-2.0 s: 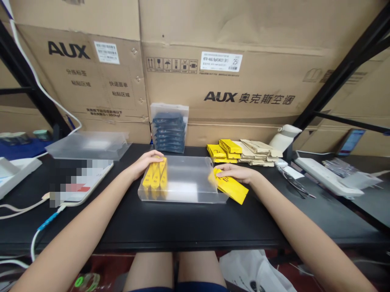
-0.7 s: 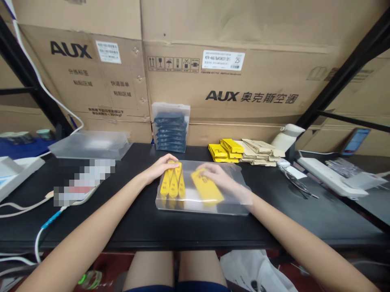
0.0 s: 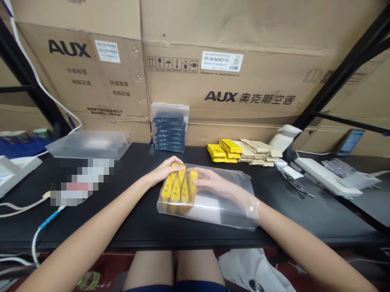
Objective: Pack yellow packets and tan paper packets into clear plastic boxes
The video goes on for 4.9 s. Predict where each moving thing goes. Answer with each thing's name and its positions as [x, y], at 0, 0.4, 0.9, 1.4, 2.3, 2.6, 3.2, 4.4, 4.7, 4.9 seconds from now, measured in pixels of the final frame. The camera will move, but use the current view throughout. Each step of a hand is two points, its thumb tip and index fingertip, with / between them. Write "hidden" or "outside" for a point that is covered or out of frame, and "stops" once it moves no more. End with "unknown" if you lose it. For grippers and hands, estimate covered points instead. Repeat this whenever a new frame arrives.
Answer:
clear plastic box: [206, 195] [207, 197] [207, 198] [207, 200] [206, 195] [200, 191] [191, 185] [177, 179] stops
yellow packet: [192, 186] [189, 185] [186, 183] [185, 183] [184, 180] [179, 177] [167, 170] stops
left hand: [185, 168]/[183, 166] [185, 167]/[183, 166] [185, 168]/[183, 166] [185, 168]/[183, 166] [184, 166]/[183, 164] [179, 164]/[180, 161] [177, 163]/[174, 159] [167, 159]/[164, 156] stops
right hand: [193, 182]/[184, 170] [190, 178]/[183, 170] [189, 189]/[185, 168] [187, 188]/[190, 175] [191, 186]/[188, 184] [191, 190]/[183, 177] [200, 172]/[194, 163] [218, 156]/[220, 158] [217, 157]/[221, 159] [216, 158]/[224, 157]

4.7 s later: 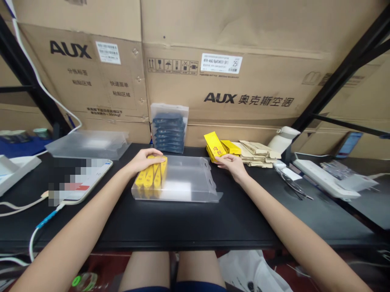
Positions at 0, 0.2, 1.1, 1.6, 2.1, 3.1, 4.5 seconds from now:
yellow packet: [215, 146] [214, 144] [202, 156] [203, 159] [201, 160] [204, 157] [221, 159]
right hand: [216, 158]/[220, 160] [215, 159]/[222, 158] [213, 161]/[215, 158] [216, 160]/[213, 155] [207, 168]/[207, 153] [211, 164]/[215, 152] [231, 146]/[227, 153]

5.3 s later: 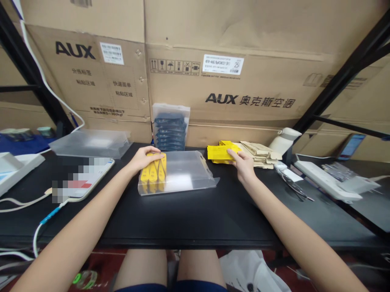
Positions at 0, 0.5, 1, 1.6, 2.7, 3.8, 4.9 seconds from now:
clear plastic box: [177, 172] [177, 172] [177, 173] [179, 173] [193, 182] [194, 184] [193, 186]
yellow packet: [220, 153] [221, 159] [219, 160] [201, 161] [190, 182] [186, 187] [179, 186]
left hand: [165, 155]/[162, 153] [165, 156]/[161, 154] [165, 156]/[161, 153] [165, 156]/[162, 154] [178, 162]/[174, 160] stops
right hand: [227, 150]/[231, 154] [226, 153]/[229, 150] [226, 151]/[226, 154] [215, 165]/[215, 160] [201, 194]/[195, 183] [199, 199]/[191, 188] [199, 199]/[183, 188]

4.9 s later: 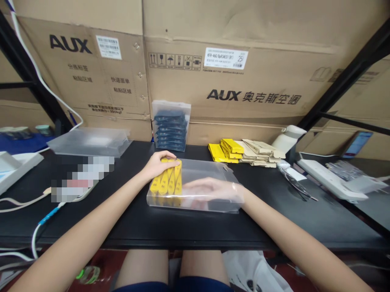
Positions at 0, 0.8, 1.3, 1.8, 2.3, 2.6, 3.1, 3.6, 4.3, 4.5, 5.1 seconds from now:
clear plastic box: [194, 186] [194, 186] [196, 186] [196, 186] [196, 186] [196, 187] [197, 187] [191, 181] [180, 180] stops
yellow packet: [179, 186] [179, 186] [180, 186] [181, 187] [181, 186] [181, 186] [182, 187] [167, 181] stops
left hand: [180, 162]/[176, 159] [181, 163]/[177, 160] [181, 163]/[178, 160] [182, 163]/[178, 160] [181, 163]/[178, 160] [182, 163]/[178, 160] [182, 164]/[179, 161] [177, 161]/[174, 158] [168, 159]/[166, 156] stops
right hand: [201, 200]/[183, 188] [199, 199]/[183, 178] [198, 199]/[182, 177] [197, 195]/[182, 179] [196, 194]/[183, 178] [194, 194]/[182, 179] [196, 193]/[184, 182] [199, 181]/[191, 175] [217, 163]/[215, 159] [219, 162]/[216, 161] [220, 164]/[218, 160]

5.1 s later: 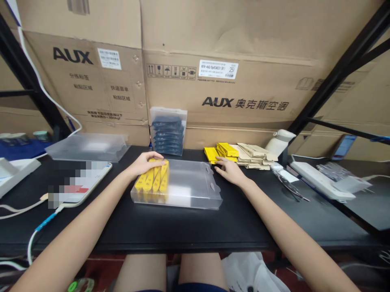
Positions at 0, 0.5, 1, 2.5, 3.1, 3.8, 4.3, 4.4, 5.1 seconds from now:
yellow packet: [211, 154] [212, 151] [219, 155] [218, 162] [215, 159] [206, 162] stops
right hand: [216, 167]/[214, 164] [219, 163]/[214, 155] [230, 154]/[226, 154] [224, 155]/[229, 158] [220, 157]/[228, 157] [212, 168]/[214, 167] [211, 168]/[210, 163] stops

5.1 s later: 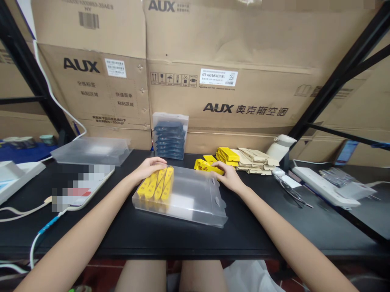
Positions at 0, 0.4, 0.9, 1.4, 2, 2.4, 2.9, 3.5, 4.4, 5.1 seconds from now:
yellow packet: [208, 167] [209, 168] [209, 169] [208, 169] [208, 168] [209, 168] [217, 160] [224, 157] [226, 169] [226, 173]
right hand: [213, 172]/[211, 168] [212, 172]/[217, 172] [212, 171]/[225, 175] [212, 172]/[226, 175] [212, 174]/[226, 175] [213, 174]/[223, 175] [217, 164]/[222, 158] [222, 163]/[224, 150] [221, 163]/[222, 159] [224, 158]/[222, 158]

